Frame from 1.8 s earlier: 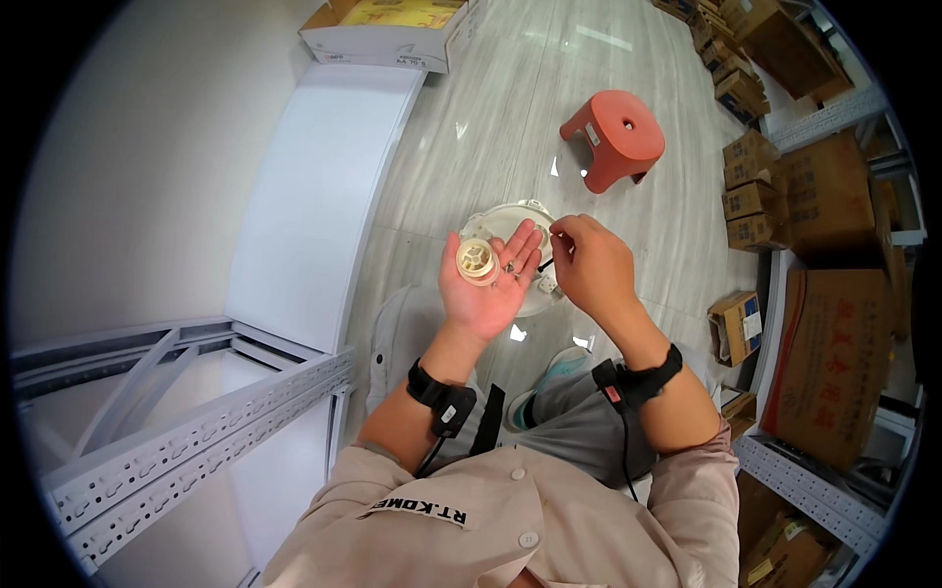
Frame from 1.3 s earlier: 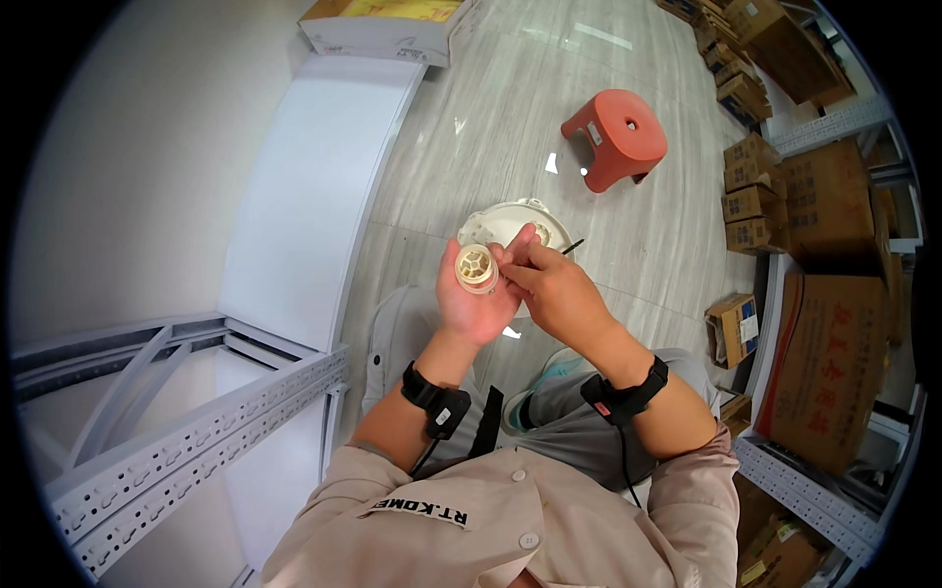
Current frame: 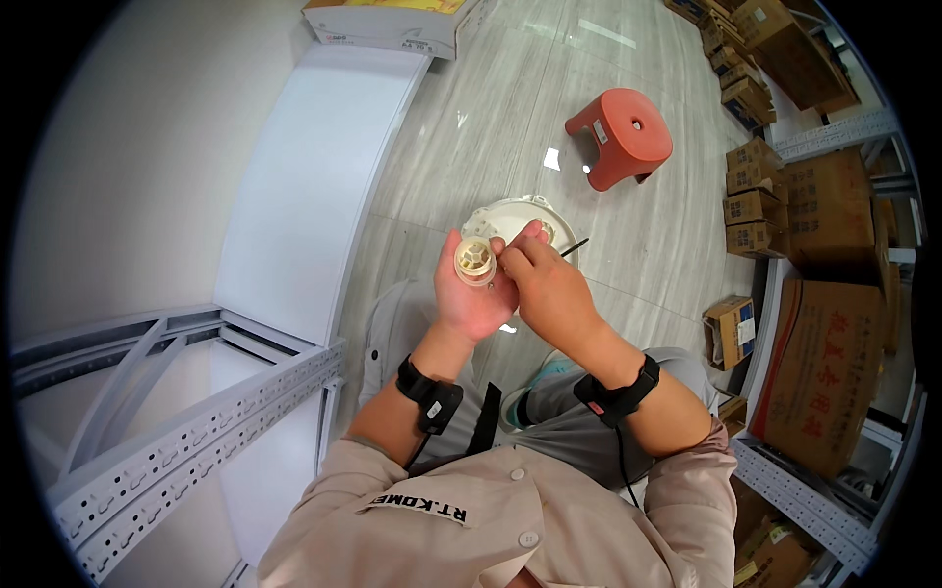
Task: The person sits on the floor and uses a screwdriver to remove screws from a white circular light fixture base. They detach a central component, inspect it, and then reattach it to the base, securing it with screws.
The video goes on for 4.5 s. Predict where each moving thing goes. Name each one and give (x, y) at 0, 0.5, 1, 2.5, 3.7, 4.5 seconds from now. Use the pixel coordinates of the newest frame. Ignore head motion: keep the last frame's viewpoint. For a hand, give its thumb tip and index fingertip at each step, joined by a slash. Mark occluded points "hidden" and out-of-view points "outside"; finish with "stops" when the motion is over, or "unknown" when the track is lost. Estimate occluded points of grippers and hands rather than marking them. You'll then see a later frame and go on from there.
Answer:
small cream round plastic cap: (474, 260) (496, 271) (495, 267) (499, 271) (504, 275) (476, 285)
gray-handled screwdriver: (567, 253) (567, 253) (567, 253) (567, 253) (567, 253) (546, 268)
small metal screws: (480, 256) (489, 260) (498, 264) (501, 269) (504, 275) (476, 285)
left hand: (450, 229)/(496, 248) (484, 233)/(537, 233) (473, 229)/(529, 228) (474, 237)/(532, 234) (492, 245)/(525, 245) (468, 246)/(478, 265)
right hand: (516, 276)/(506, 255) (509, 269)/(507, 260) (512, 272)/(512, 255) (517, 276)/(515, 257) (519, 290)/(517, 255) (511, 284)/(512, 282)

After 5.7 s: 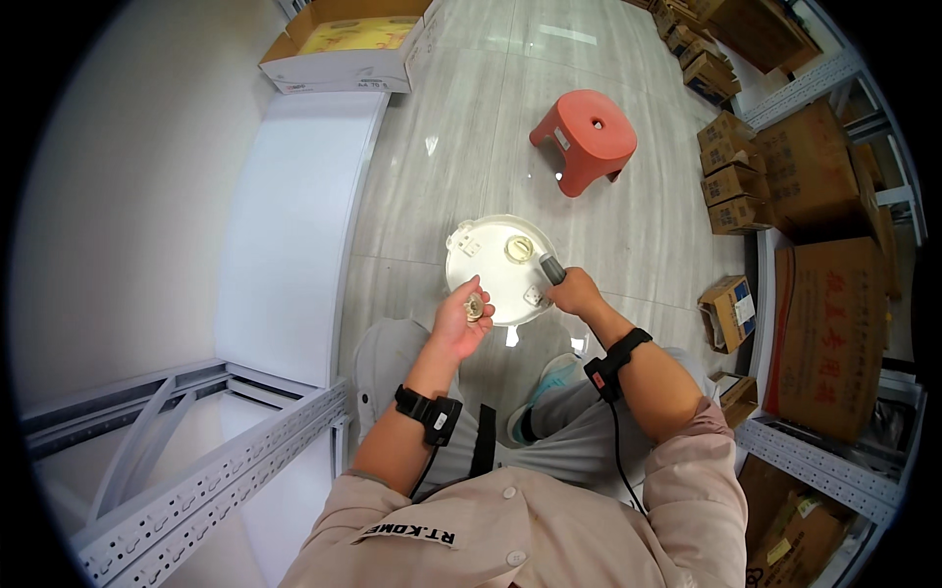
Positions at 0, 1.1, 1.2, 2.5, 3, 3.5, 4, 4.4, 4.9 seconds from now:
small cream round plastic cap: (474, 306) (485, 288) (487, 290) hidden hidden hidden hidden hidden hidden
white round plastic lid: (502, 269) (489, 239) (492, 240) (529, 263) (531, 257) (540, 268) (533, 269) (536, 288) (535, 300)
white curved plastic handle: hidden (504, 214) (508, 216) (540, 243) (541, 237) (556, 250) (548, 244) (526, 267) (514, 274)
gray-handled screwdriver: (556, 273) (544, 283) (542, 285) (570, 267) (576, 273) (593, 269) (581, 264) (577, 288) (560, 294)
left hand: (474, 277)/(476, 289) (458, 254)/(498, 259) (460, 257)/(495, 262) (512, 303)/(519, 273) (516, 312)/(524, 274) (520, 319)/(531, 276) (530, 337)/(525, 285) (466, 274)/(474, 250) (483, 298)/(491, 244)
right hand: (549, 291)/(558, 285) (539, 286)/(552, 258) (538, 289)/(549, 261) (539, 281)/(556, 259) (542, 288)/(554, 259) (550, 276)/(564, 259) (554, 277)/(556, 250) (558, 301)/(535, 242) (528, 300)/(520, 256)

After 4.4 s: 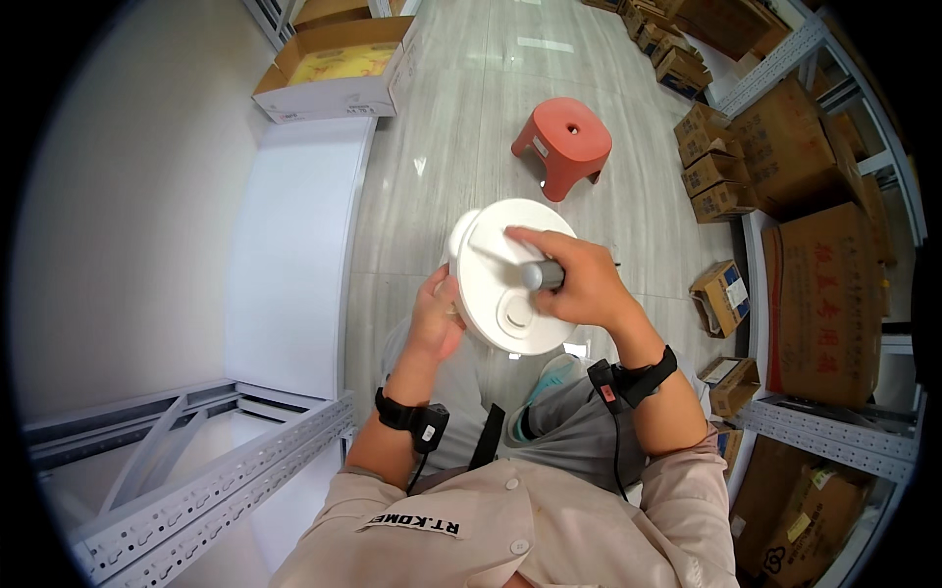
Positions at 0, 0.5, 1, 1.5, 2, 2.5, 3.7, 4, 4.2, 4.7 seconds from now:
small cream round plastic cap: hidden hidden hidden hidden hidden hidden hidden (389, 292) (387, 292) (413, 316)
white round plastic lid: (517, 276) (513, 285) (479, 277) (491, 274) (489, 266) (485, 261) (458, 274) (473, 246) (457, 260) (447, 236)
white curved plastic handle: (511, 263) (499, 269) (526, 233) (589, 217) (550, 250) (588, 259) (554, 338) (475, 312) (457, 328) (445, 316)
gray-handled screwdriver: (555, 273) (539, 281) (565, 252) (625, 215) (588, 286) (599, 217) (570, 269) (521, 314) (495, 328) (489, 314)
left hand: (456, 275)/(463, 254) (472, 293)/(477, 246) (439, 283)/(447, 242) (429, 281)/(450, 245) (429, 274)/(451, 237) (420, 275)/(439, 234) (397, 260)/(423, 247) (372, 262)/(385, 269) (372, 255)/(388, 259) (409, 285)/(417, 287)
right hand: (542, 290)/(514, 237) (514, 292)/(502, 251) (527, 261)/(528, 223) (581, 205)/(589, 184) (551, 273)/(556, 229) (578, 241)/(579, 229) (520, 307)/(500, 238) (517, 321)/(472, 280) (499, 324)/(457, 305) (474, 309)/(446, 297)

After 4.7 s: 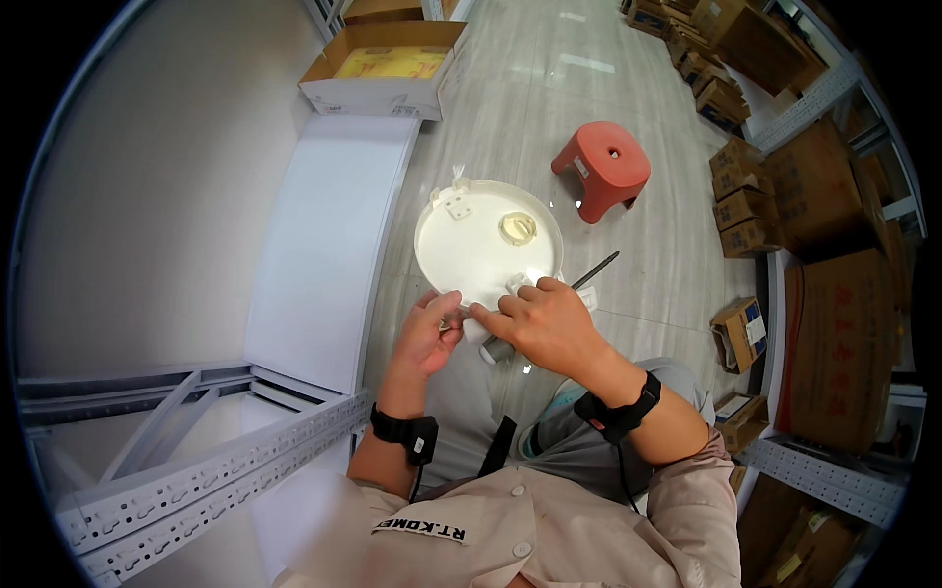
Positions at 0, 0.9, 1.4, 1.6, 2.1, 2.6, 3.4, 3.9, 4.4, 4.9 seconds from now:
small cream round plastic cap: (445, 322) (360, 371) (370, 375) (375, 372) (375, 382) (363, 376) (353, 346) (353, 342) (342, 346) (342, 346)
white round plastic lid: (487, 247) (354, 312) (344, 327) (346, 326) (349, 329) (340, 331) stops
white curved plastic handle: (480, 326) (397, 351) (398, 354) (404, 352) (410, 347) (408, 350) (386, 373) (396, 365) (397, 327) (490, 305)
gray-handled screwdriver: (523, 329) (431, 343) (426, 343) (432, 342) (437, 336) (435, 339) (407, 356) (418, 348) (428, 321) (518, 310)
left hand: (444, 291)/(451, 294) (351, 352)/(354, 355) (357, 359)/(363, 362) (362, 358)/(369, 361) (366, 368)/(371, 366) (362, 373)/(363, 364) (355, 342)/(353, 341) (354, 338)/(341, 343) (386, 310)/(379, 302) (517, 317)/(521, 283)
right hand: (508, 322)/(482, 308) (432, 335)/(391, 337) (431, 340)/(388, 342) (437, 340)/(395, 341) (445, 338)/(400, 335) (441, 344)/(398, 336) (417, 357)/(381, 357) (428, 352)/(393, 348) (434, 329)/(396, 312) (513, 318)/(495, 288)

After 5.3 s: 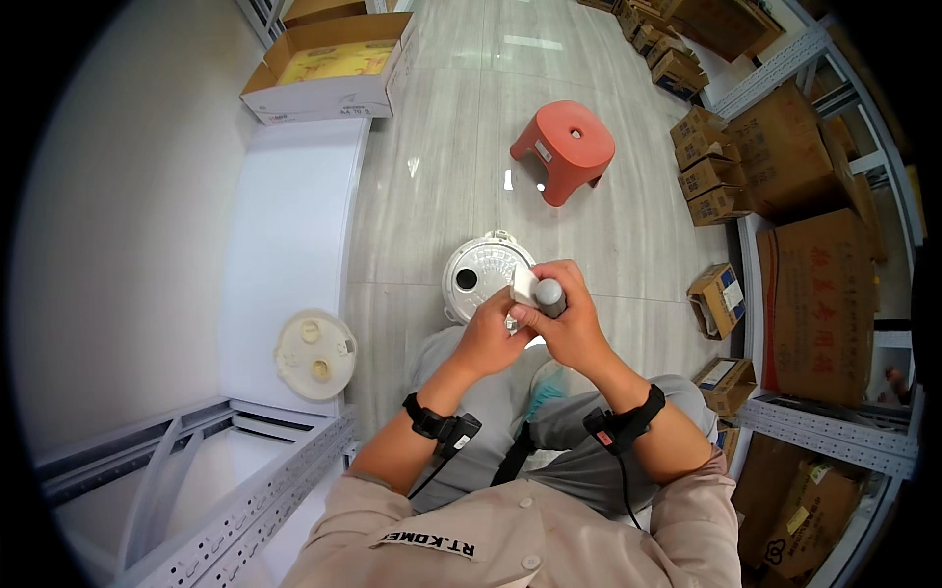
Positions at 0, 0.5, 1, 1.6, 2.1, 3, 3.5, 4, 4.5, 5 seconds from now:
white curved plastic handle: (523, 287) (443, 293) (322, 340) (282, 365) hidden hidden hidden (304, 355) stops
gray-handled screwdriver: (552, 298) (502, 295) (417, 345) (423, 360) (449, 327) (568, 284) (561, 289) (552, 298) stops
left hand: (535, 327)/(536, 297) (460, 313)/(445, 272) (351, 364)/(326, 334) (319, 370)/(297, 356) (346, 314)/(327, 299) (528, 316)/(530, 302) (527, 312)/(526, 307) stops
right hand: (513, 311)/(526, 276) (474, 309)/(472, 270) (416, 353)/(391, 343) (423, 371)/(401, 360) (434, 357)/(429, 321) (554, 292)/(572, 269) (548, 296)/(568, 275) (540, 307)/(565, 294) (552, 310)/(549, 297) (545, 308)/(553, 304)

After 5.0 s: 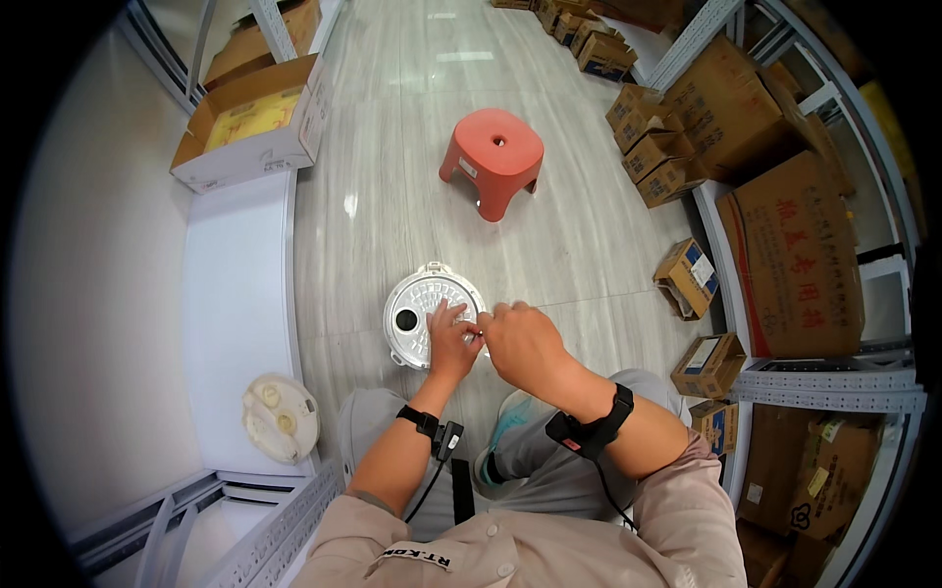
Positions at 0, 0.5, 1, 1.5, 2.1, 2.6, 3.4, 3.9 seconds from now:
right hand: (487, 337)/(495, 331) (492, 342)/(492, 326) (481, 338)/(484, 325) (478, 342)/(471, 326) (499, 342)/(491, 323) (511, 345)/(502, 326) (505, 334)/(504, 313) (519, 337)/(511, 319)

